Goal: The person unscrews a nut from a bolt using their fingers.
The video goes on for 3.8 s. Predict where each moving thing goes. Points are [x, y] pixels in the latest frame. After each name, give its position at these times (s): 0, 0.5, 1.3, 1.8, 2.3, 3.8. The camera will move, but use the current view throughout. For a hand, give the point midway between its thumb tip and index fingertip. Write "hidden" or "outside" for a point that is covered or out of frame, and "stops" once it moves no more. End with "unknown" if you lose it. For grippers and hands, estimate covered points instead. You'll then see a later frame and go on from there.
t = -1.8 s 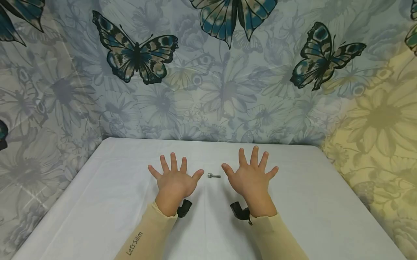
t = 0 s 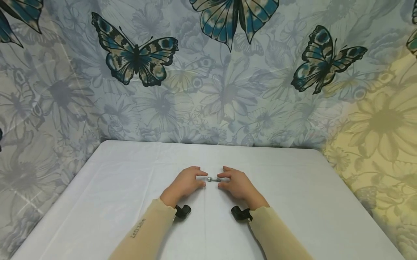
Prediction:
silver metal bolt: [214, 180] [214, 179] [214, 182] [219, 164] [216, 159] [216, 161]
small silver hex nut: [211, 180] [210, 179] [211, 182] [217, 165] [213, 160] [216, 161]
left hand: [212, 180] [213, 181] [216, 183] [221, 165] stops
right hand: [223, 181] [223, 182] [225, 184] [229, 167] [227, 158] [220, 161]

